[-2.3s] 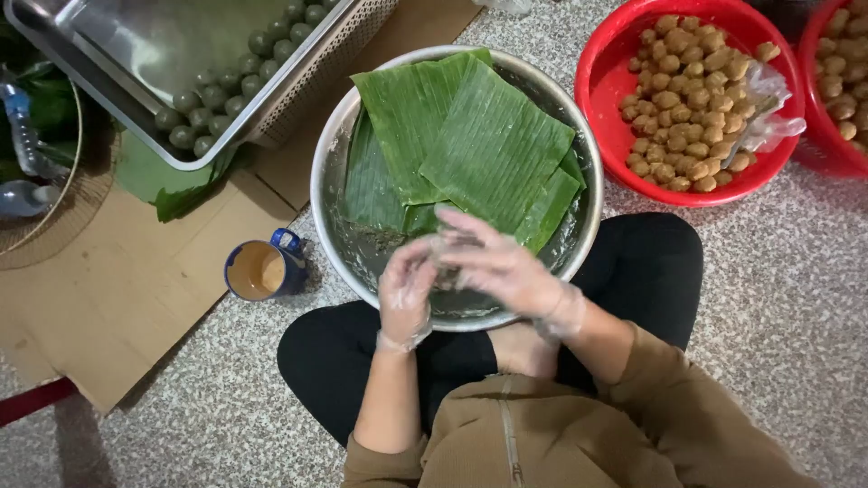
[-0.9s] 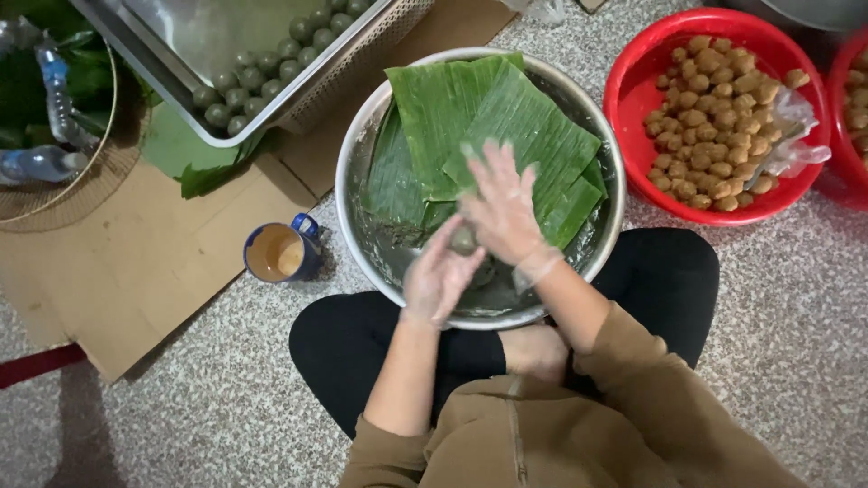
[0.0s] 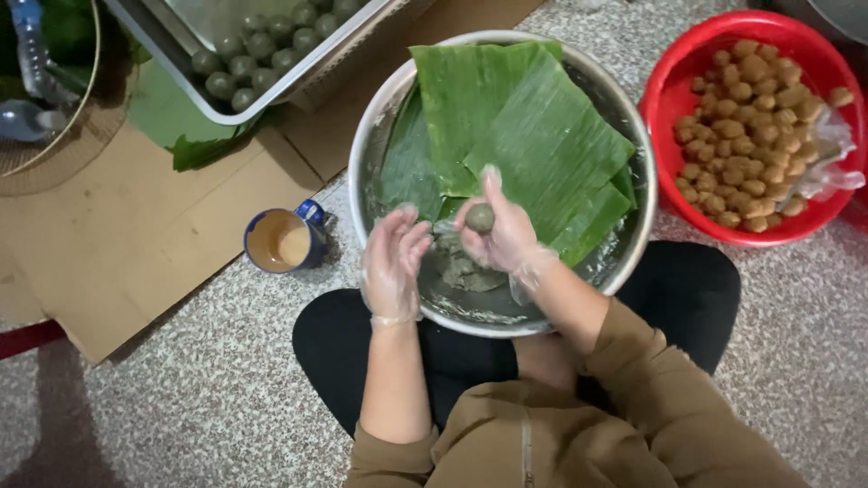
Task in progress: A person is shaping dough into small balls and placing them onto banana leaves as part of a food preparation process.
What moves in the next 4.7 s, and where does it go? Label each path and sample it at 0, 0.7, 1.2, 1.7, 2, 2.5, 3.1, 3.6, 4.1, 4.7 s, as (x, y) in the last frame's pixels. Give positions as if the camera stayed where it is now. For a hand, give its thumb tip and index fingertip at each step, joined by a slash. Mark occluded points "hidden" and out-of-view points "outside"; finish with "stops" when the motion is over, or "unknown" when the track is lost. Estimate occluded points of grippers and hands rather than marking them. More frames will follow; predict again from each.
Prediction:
green dough ball: hidden hidden hidden (460, 258) (461, 257) (463, 261) (468, 254) (450, 250) (437, 262) (460, 236)
left hand: (377, 225)/(398, 213) (392, 204)/(410, 198) (364, 203)/(362, 195) (381, 207)/(385, 197) (431, 215)/(427, 218) (453, 231)/(470, 248) (450, 221)/(466, 223) (405, 241)/(437, 209) (404, 210)/(427, 177) (445, 219)/(454, 209)

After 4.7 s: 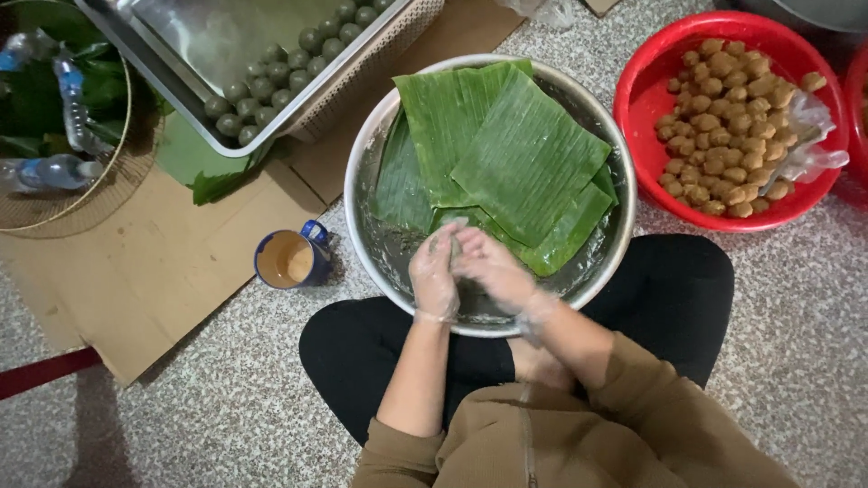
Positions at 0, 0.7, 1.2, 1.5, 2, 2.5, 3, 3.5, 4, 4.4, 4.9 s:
green dough ball: (454, 249) (457, 243) (463, 256) (492, 256) (498, 258) (494, 258) (492, 250) (495, 256) (503, 269) stops
tan filling ball: hidden hidden hidden (728, 195) (556, 250) (492, 258) (492, 250) (500, 255) (506, 269) hidden hidden
left hand: (440, 236)/(448, 226) (413, 246)/(451, 218) (465, 243)/(472, 231) (501, 254)/(500, 251) (492, 252)/(504, 247) (495, 271)/(487, 233) (493, 276)/(482, 230) (493, 274)/(486, 234) (500, 279)/(500, 262) (509, 285)/(503, 249) (494, 269)/(491, 250)
right hand: (443, 253)/(447, 245) (452, 239)/(456, 240) (656, 174)/(665, 174) (701, 200)/(745, 192) (559, 256)/(557, 223) (490, 264)/(494, 225) (501, 259)/(492, 232) (498, 273)/(492, 236) (504, 286)/(491, 253) (511, 270)/(494, 266) (492, 279)/(487, 243)

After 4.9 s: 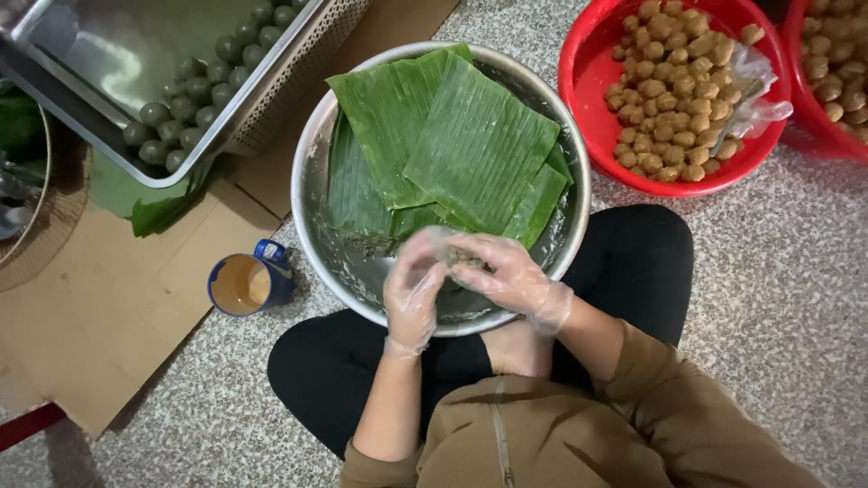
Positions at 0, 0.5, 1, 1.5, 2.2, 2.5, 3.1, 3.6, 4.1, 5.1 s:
green dough ball: (460, 259) (455, 269) (456, 263) (444, 259) (420, 265) (416, 275) (429, 271) (415, 277) (423, 269) (434, 280)
left hand: (451, 267)/(446, 248) (452, 279)/(447, 252) (444, 267)/(441, 261) (459, 274)/(434, 250) (398, 253)/(420, 242) (425, 267)/(412, 245) (439, 258)/(427, 233) (384, 233)/(426, 211) (403, 259)/(416, 231) (387, 291)/(425, 224)
right hand: (450, 277)/(442, 241) (455, 290)/(444, 253) (445, 283)/(445, 254) (458, 265)/(459, 245) (464, 271)/(461, 253) (420, 278)/(414, 261) (405, 279)/(398, 212) (371, 343)/(347, 254) (377, 275)/(377, 193) (382, 303)/(373, 218)

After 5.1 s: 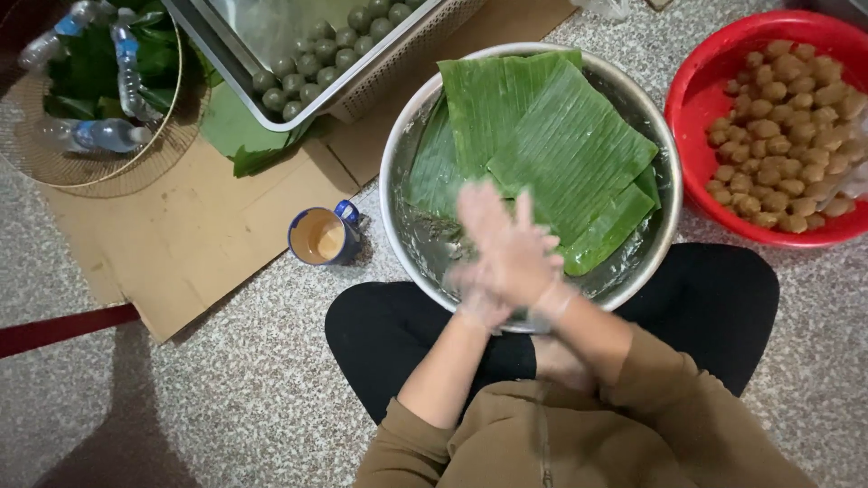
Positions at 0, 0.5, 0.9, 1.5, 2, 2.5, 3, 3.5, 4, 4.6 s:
green dough ball: (505, 268) (516, 242) (509, 245) (547, 243) (529, 225) (449, 103) hidden hidden hidden hidden
left hand: (460, 268)/(505, 213) (489, 230)/(514, 215) (483, 222)/(502, 221) (466, 222)/(481, 222) (460, 218)/(472, 218) (460, 210)/(473, 205) (469, 211)/(479, 208) (444, 206)/(442, 203) (457, 216)/(460, 214) (497, 234)/(498, 237)
right hand: (450, 280)/(456, 199) (486, 231)/(508, 163) (496, 260)/(499, 221) (553, 205)/(535, 232) (545, 186)/(511, 215) (440, 106)/(432, 83) (348, 21)/(367, 49) (474, 173)/(492, 178) (497, 289)/(491, 269) (492, 288)/(486, 266)

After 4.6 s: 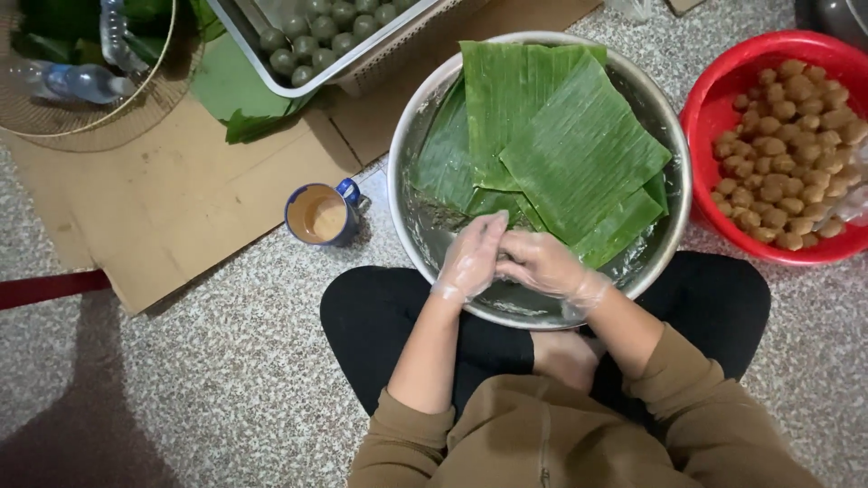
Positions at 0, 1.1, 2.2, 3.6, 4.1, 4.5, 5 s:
green dough ball: (499, 253) (462, 256) (493, 220) (486, 225) (469, 222) (497, 218) (505, 216)
left hand: (505, 218)/(502, 221) (435, 211)/(473, 182) (502, 206)/(511, 213) (489, 209)/(493, 212) (482, 214)/(480, 198) (496, 227)/(501, 200) (503, 216)/(507, 208)
right hand: (492, 272)/(488, 249) (440, 297)/(439, 191) (510, 201)/(522, 183) (505, 223)/(505, 181) (558, 205)/(568, 181) (732, 198)/(749, 193) (754, 220)/(757, 209)

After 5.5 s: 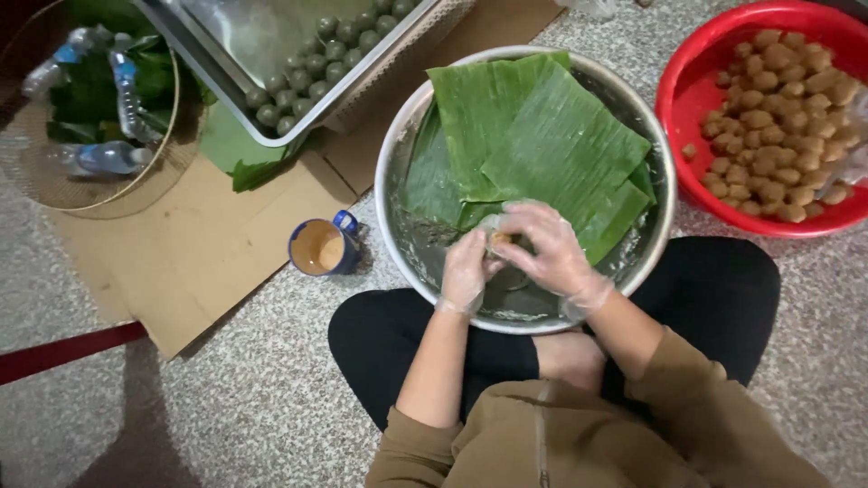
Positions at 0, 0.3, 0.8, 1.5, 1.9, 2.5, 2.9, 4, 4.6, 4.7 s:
green dough ball: (494, 245) (490, 244) (492, 237) (505, 243) (509, 245) (502, 245) (501, 254) (456, 247) (467, 260) (468, 259)
left hand: (483, 233)/(493, 235) (478, 232)/(490, 226) (496, 245)/(472, 209) (502, 244)/(495, 226) (496, 234)/(495, 223) (497, 250)/(498, 221) (483, 245)/(499, 221) (420, 225)/(477, 240) (438, 225)/(468, 226) (441, 225)/(467, 228)
right hand: (496, 247)/(498, 229) (489, 244)/(495, 232) (496, 249)/(487, 222) (492, 260)/(493, 218) (491, 263)/(496, 213) (521, 251)/(507, 230) (503, 261)/(497, 235) (498, 268)/(496, 242) (461, 274)/(449, 245) (462, 275)/(448, 252)

